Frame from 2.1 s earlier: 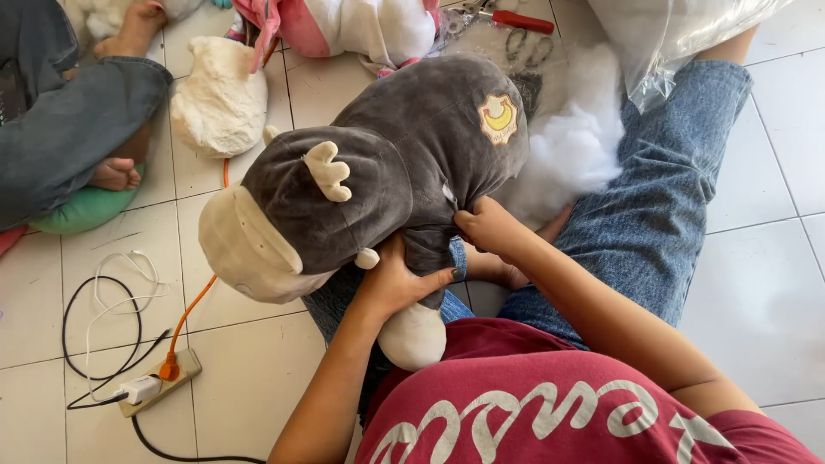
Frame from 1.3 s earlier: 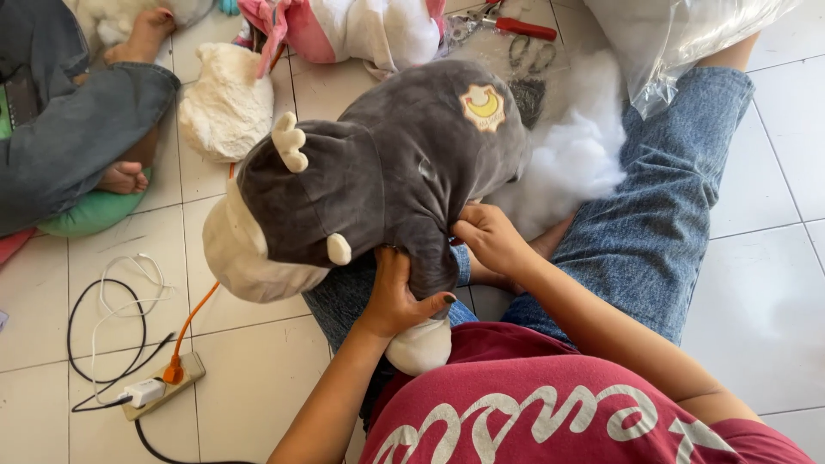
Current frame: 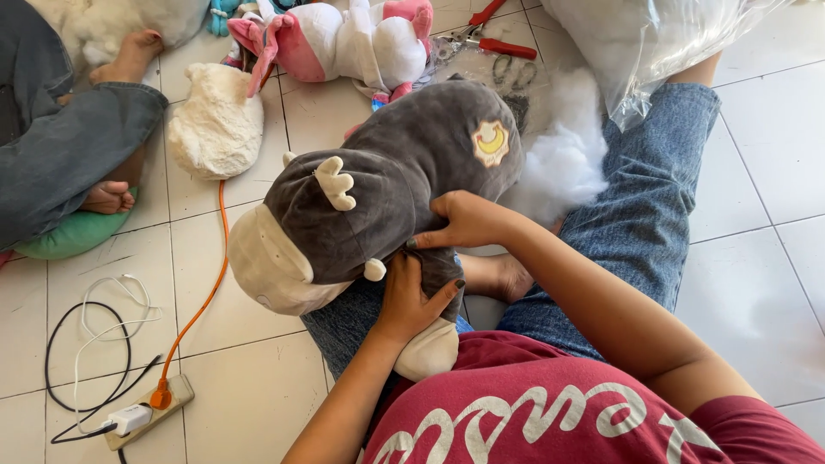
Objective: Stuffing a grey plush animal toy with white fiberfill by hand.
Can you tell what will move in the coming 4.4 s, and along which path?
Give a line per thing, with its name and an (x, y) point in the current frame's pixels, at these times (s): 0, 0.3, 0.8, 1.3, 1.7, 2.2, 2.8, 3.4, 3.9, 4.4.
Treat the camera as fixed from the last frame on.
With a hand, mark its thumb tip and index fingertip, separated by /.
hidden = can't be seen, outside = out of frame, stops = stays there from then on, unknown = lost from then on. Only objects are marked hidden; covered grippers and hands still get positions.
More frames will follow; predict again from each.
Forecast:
grey plush animal toy: (393, 193) (401, 186) (412, 192) (413, 189) (420, 203) (419, 199) (422, 195) (418, 201) (423, 207) (427, 198)
left hand: (456, 287)/(427, 254) (433, 270)/(431, 268) (446, 282)/(448, 284) (444, 284)/(432, 268) (482, 307)/(460, 266) (475, 277)/(456, 254) (485, 324)/(466, 293) (461, 293)/(443, 251) (486, 322)/(460, 247) (493, 282)/(471, 242)
right hand: (413, 240)/(449, 230) (429, 228)/(463, 210) (445, 227)/(470, 216) (453, 221)/(489, 226) (456, 231)/(496, 237) (456, 232)/(486, 238) (456, 255)/(483, 218) (458, 237)/(482, 243) (465, 255)/(495, 245) (461, 250)/(488, 231)

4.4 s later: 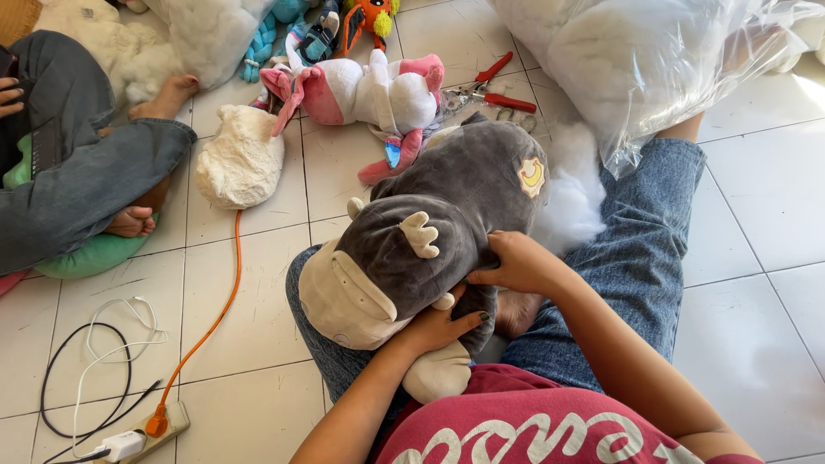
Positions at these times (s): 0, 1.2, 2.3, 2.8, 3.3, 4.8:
grey plush animal toy: (436, 232) (429, 222) (436, 220) (433, 228) (436, 232) (448, 220)
left hand: (496, 311)/(476, 274) (470, 323)/(451, 292) (471, 331)/(458, 287) (471, 337)/(448, 275) (473, 335)/(454, 274) (476, 312)/(473, 299)
right hand: (467, 281)/(492, 264) (468, 254)/(501, 245) (478, 241)/(508, 241) (486, 253)/(495, 260) (462, 294)/(489, 286) (481, 246)/(510, 244)

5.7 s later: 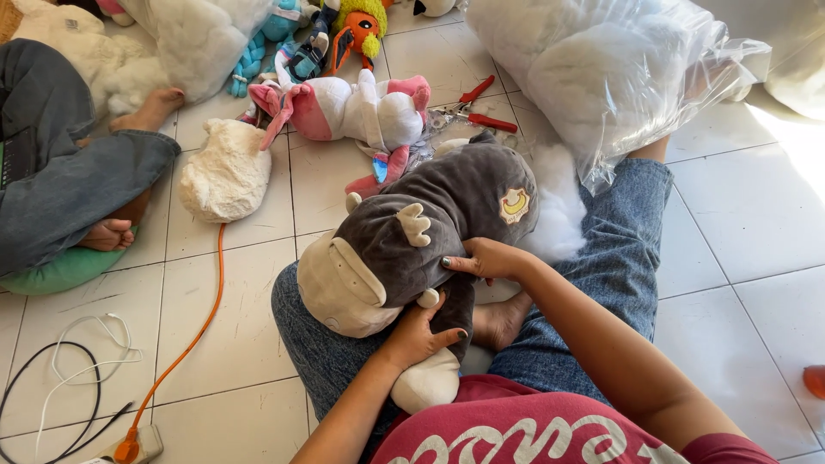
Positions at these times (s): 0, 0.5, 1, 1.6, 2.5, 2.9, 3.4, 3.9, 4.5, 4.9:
grey plush animal toy: (428, 240) (434, 245) (441, 236) (430, 242) (440, 246) (442, 240) (442, 232) (443, 248) stops
left hand: (476, 330)/(454, 287) (465, 327)/(446, 286) (449, 314)/(455, 285) (453, 310)/(458, 280) (468, 316)/(462, 286) (456, 312)/(457, 300) (448, 317)/(434, 331) (456, 327)/(463, 325) (471, 325)/(461, 317) (466, 296)/(455, 289)
right hand: (442, 263)/(460, 272) (452, 291)/(481, 294) (477, 249)/(502, 261) (448, 296)/(470, 274) (456, 309)/(487, 283) (455, 299)/(488, 279) (498, 276)/(504, 249) (467, 290)/(464, 286) (464, 293)/(473, 300) (472, 292)/(480, 289)

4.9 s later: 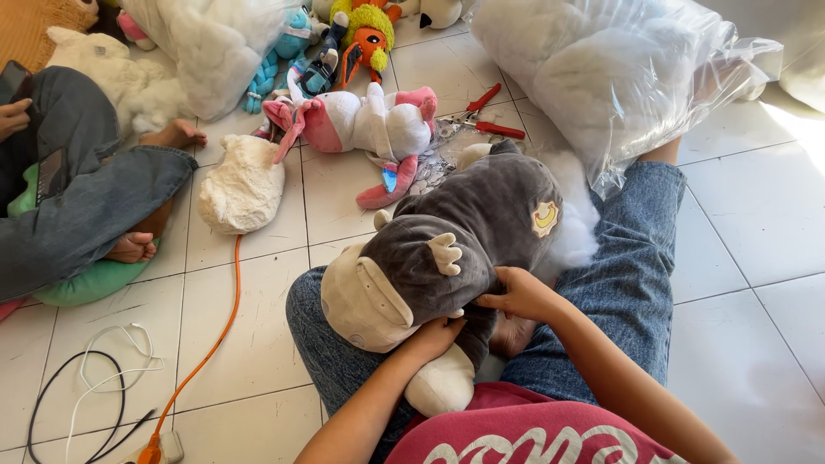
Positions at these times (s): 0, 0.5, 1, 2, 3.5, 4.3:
grey plush animal toy: (451, 253) (451, 246) (455, 233) (458, 242) (400, 244) (405, 266)
left hand: (470, 303)/(461, 297) (467, 322)/(465, 313) (472, 361)/(458, 310) (479, 350)/(486, 315) (428, 316)/(427, 297) (405, 336)/(412, 324)
right hand: (477, 300)/(485, 296) (480, 295)/(505, 274) (485, 248)/(499, 257) (484, 259)/(492, 260) (434, 255)/(438, 267) (462, 259)/(451, 263)

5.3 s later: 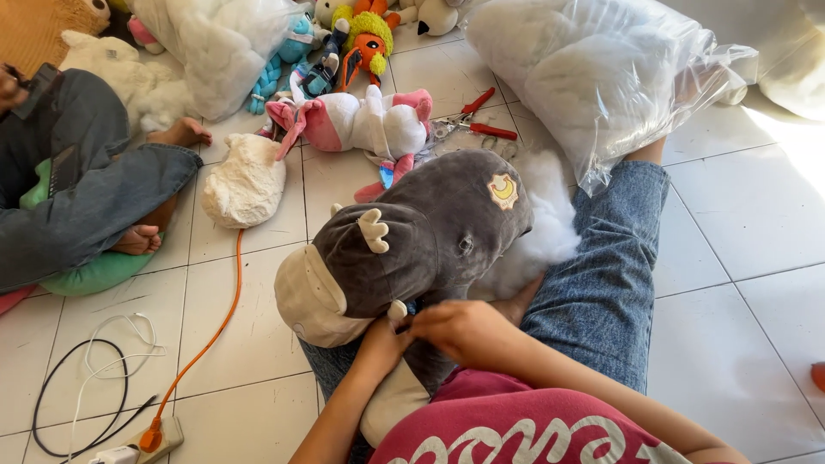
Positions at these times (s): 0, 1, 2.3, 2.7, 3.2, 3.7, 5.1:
grey plush animal toy: (415, 251) (426, 256) (428, 251) (424, 259) (422, 261) (425, 260) (387, 285)
left hand: (425, 324)/(419, 325) (423, 341)/(428, 338) (445, 343)/(438, 333) (415, 341)/(412, 340) (436, 330)/(406, 329) (434, 320)/(408, 314) (396, 364)/(412, 322)
right hand: (428, 335)/(416, 338) (448, 333)/(436, 334) (457, 298)/(441, 294) (441, 363)/(422, 331) (448, 365)/(425, 339) (447, 370)/(417, 346) (465, 262)/(471, 213)

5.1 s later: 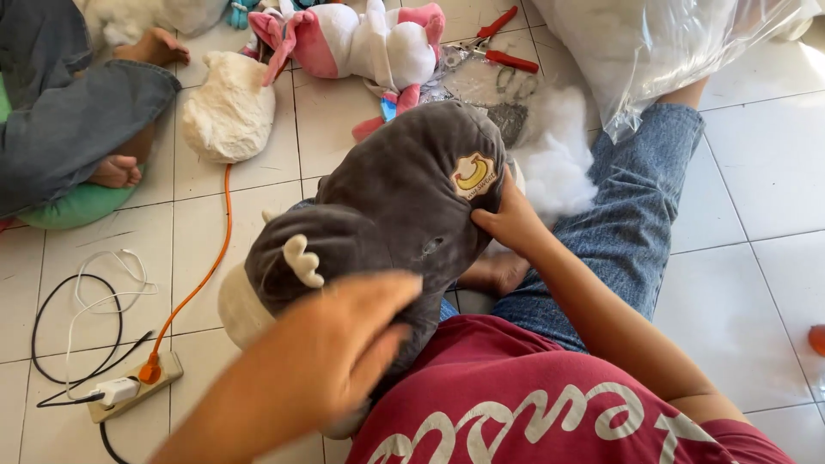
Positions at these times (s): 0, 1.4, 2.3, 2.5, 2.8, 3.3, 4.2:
grey plush animal toy: (387, 232) (392, 242) (417, 266) (424, 267) (429, 271) (428, 257) (428, 257)
white fiberfill clump: (557, 174) (570, 161) (572, 155) (566, 153) (561, 146) (588, 132) (602, 137)
small tuft of white fiberfill: hidden hidden hidden hidden hidden (517, 129) (551, 109)
left hand: (404, 337)/(422, 287) (435, 225)/(350, 154) (455, 217)/(411, 201) (473, 214)/(430, 182) (487, 242)/(444, 195) (516, 165)/(501, 141) (482, 114)/(474, 82)
right hand: (477, 213)/(486, 157) (550, 202)/(551, 187) (561, 184)/(564, 178) (600, 160)/(595, 145) (601, 125)/(603, 116) (522, 111)/(517, 109) (567, 103)/(561, 97)

